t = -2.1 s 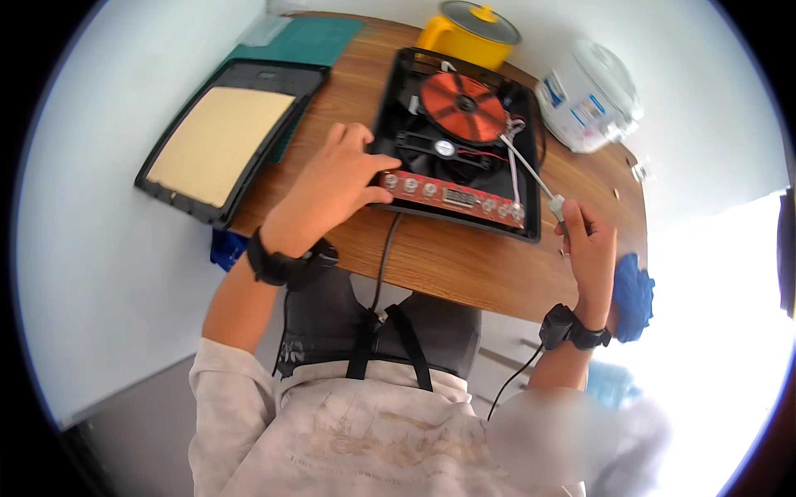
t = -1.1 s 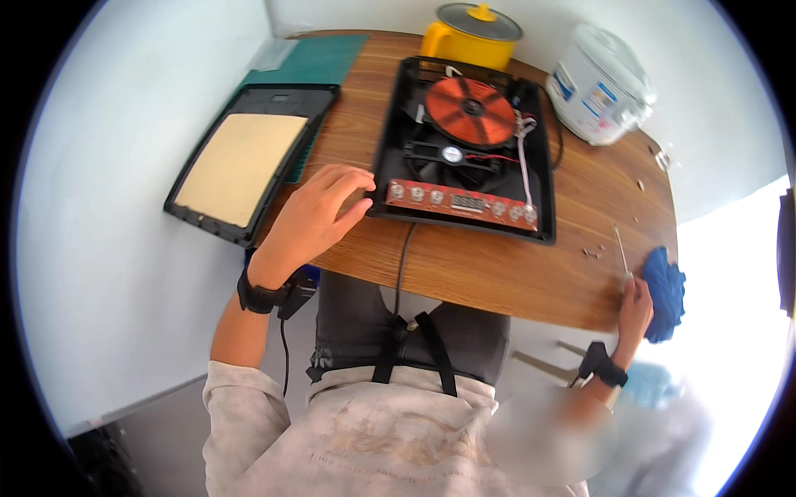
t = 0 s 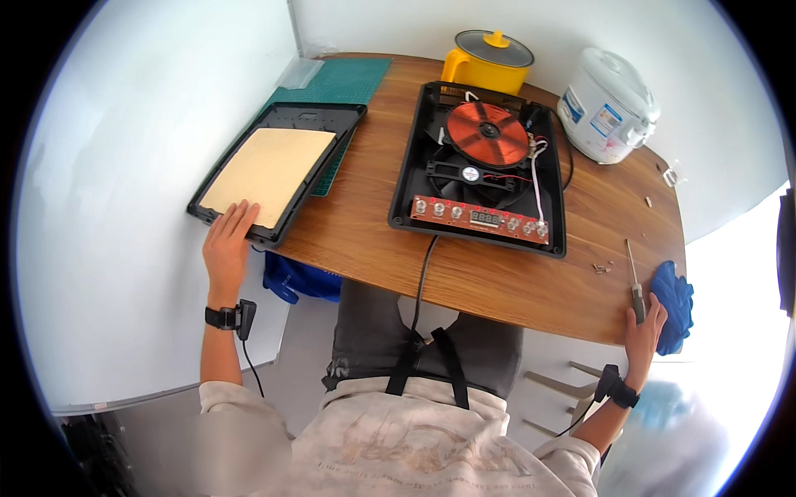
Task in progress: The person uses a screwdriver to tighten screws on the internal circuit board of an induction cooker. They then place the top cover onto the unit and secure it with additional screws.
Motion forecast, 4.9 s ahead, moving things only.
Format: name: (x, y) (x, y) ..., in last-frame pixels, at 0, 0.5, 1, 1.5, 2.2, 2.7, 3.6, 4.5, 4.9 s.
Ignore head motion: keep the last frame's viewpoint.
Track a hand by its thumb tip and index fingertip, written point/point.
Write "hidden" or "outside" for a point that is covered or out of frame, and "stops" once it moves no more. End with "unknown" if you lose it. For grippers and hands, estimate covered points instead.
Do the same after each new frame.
black induction cooker top cover: (275, 169) (263, 153) (263, 159) (271, 158) (298, 134) stops
black induction cooker base with copper coil: (481, 168) (481, 168) (481, 168) (483, 167) (485, 183) (480, 189) stops
left hand: (237, 234)/(253, 203) (203, 206)/(218, 179) (179, 204)/(190, 182) (217, 216)/(230, 192) (265, 214)/(283, 180) (307, 177)/(325, 149) (459, 131)/(453, 115) (522, 150)/(512, 146) (538, 160)/(528, 150)
right hand: (633, 312)/(653, 293) (631, 325)/(654, 300) (609, 306)/(622, 280) (545, 236)/(559, 212) (546, 289)/(559, 255) (587, 223)/(582, 204) (549, 131)/(550, 131) (540, 129)/(555, 136) (536, 128)/(546, 148)

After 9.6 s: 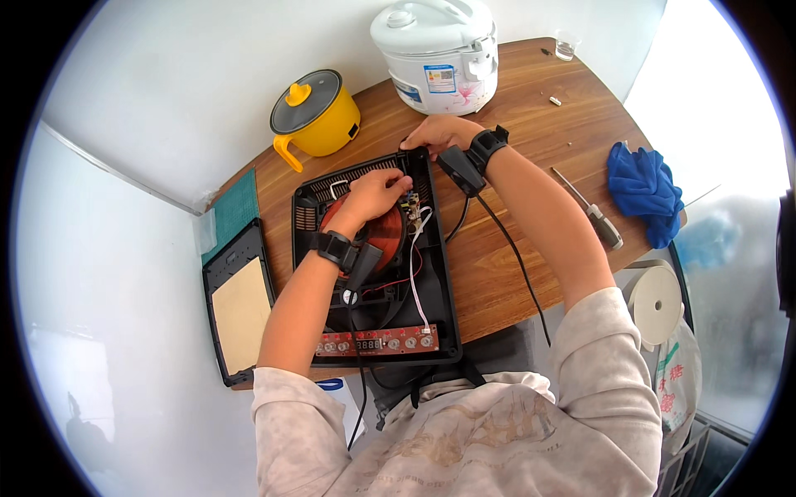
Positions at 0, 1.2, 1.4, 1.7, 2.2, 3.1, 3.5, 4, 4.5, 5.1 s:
black induction cooker top cover: (239, 306) (239, 306) (239, 306) (239, 306) (239, 306) (239, 306) (259, 299) (260, 299) (264, 301) (234, 310)
left hand: (408, 181)/(403, 187) (408, 180)/(408, 181) (410, 178)/(408, 184) (413, 179)/(406, 187) (412, 181)/(403, 185) (274, 277)/(272, 269) (226, 350)/(217, 345) (235, 346)/(226, 342) (234, 346)/(241, 344) (202, 358)/(204, 350)
right hand: (401, 146)/(410, 153) (394, 144)/(401, 147) (395, 146)/(403, 149) (395, 149)/(406, 152) (395, 142)/(409, 151) (416, 144)/(429, 141) (351, 208)/(351, 195) (282, 281)/(284, 260) (301, 269)/(296, 263) (298, 294)/(294, 278)

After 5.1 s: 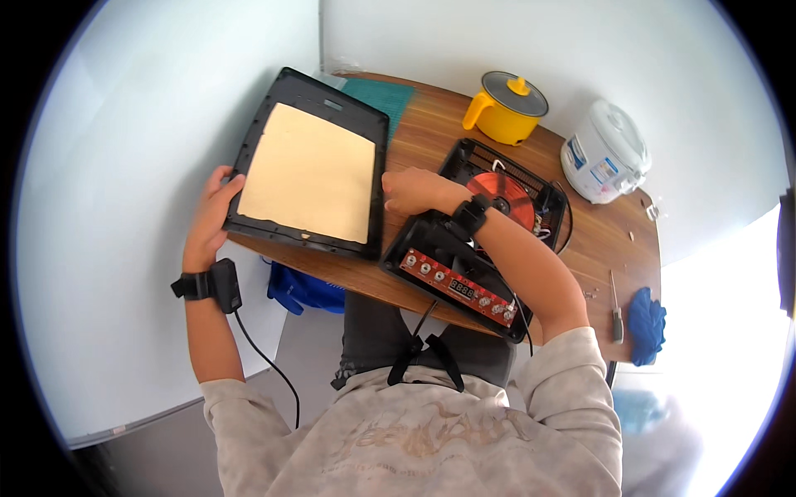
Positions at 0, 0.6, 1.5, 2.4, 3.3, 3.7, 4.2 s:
black induction cooker top cover: (311, 165) (330, 96) (539, 102) (473, 241) (471, 229) (471, 228) (471, 235)
left hand: (241, 173)/(242, 170) (222, 150)/(221, 139) (395, 86)/(397, 76) (432, 123)/(446, 94) (440, 173)/(437, 139) (433, 174)/(437, 141) (406, 198)/(395, 200)
right hand: (389, 206)/(391, 193) (500, 127)/(485, 139) (614, 181)/(565, 186) (571, 263)/(550, 241) (548, 253)/(549, 241) (543, 248)/(545, 242) (540, 277)/(548, 258)

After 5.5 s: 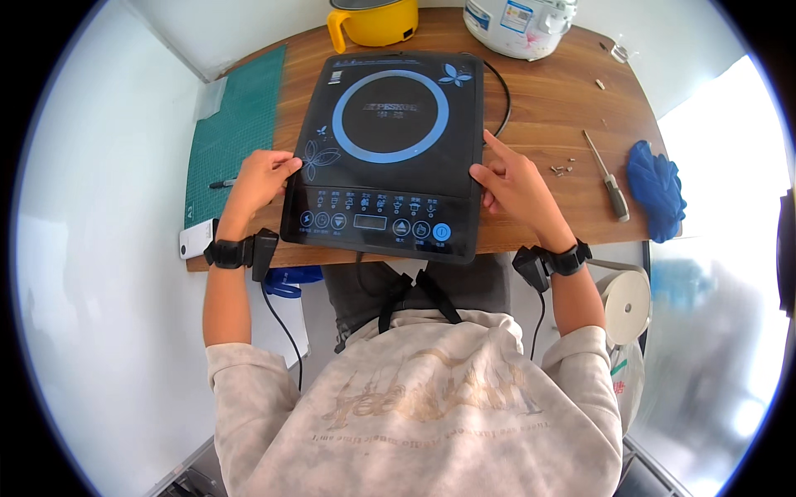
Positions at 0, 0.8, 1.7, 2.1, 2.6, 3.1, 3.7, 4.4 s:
black induction cooker top cover: (387, 152) (388, 147) (386, 139) (385, 117) (367, 83) (300, 68) (242, 54) hidden
black induction cooker base with copper coil: hidden hidden hidden hidden (364, 107) (310, 111) (268, 104) (336, 148)
left hand: (297, 161)/(295, 171) (295, 164)/(294, 160) (412, 246)/(435, 229) (399, 212)/(407, 184) (274, 175)/(260, 133) (172, 186)/(179, 154) (130, 194)/(145, 175) (206, 150)/(228, 146)
right hand: (475, 170)/(484, 135) (473, 171)/(473, 160) (468, 160)/(467, 157) (467, 152)/(451, 157) (412, 156)/(414, 125) (409, 87)/(430, 44) (370, 74)/(367, 34) (394, 75)/(412, 84)

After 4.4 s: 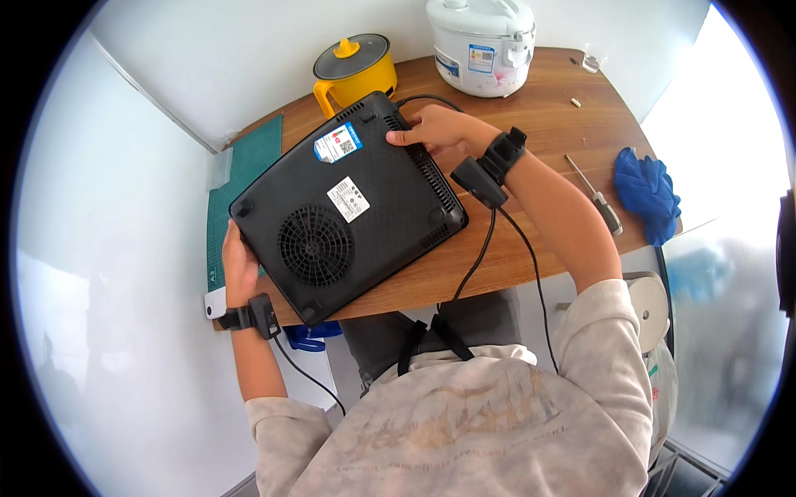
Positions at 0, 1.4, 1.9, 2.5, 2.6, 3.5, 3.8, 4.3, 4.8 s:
black induction cooker base with copper coil: (346, 207) (363, 220) (367, 222) (361, 224) (360, 222) (372, 220) stops
left hand: (230, 218)/(249, 212) (284, 253)/(271, 254) (272, 240)/(257, 229) (281, 249)/(270, 238) (280, 253)/(269, 245) (322, 322)/(302, 299) (317, 325)/(305, 302) (309, 327)/(299, 307) (301, 326)/(293, 310)
right hand: (384, 140)/(403, 142) (379, 131)/(386, 120) (471, 160)/(477, 173) (462, 158)/(465, 165) (457, 152)/(459, 157) (436, 124)/(436, 116) (479, 249)/(476, 221) (466, 305)/(465, 263) (461, 309)/(461, 275)

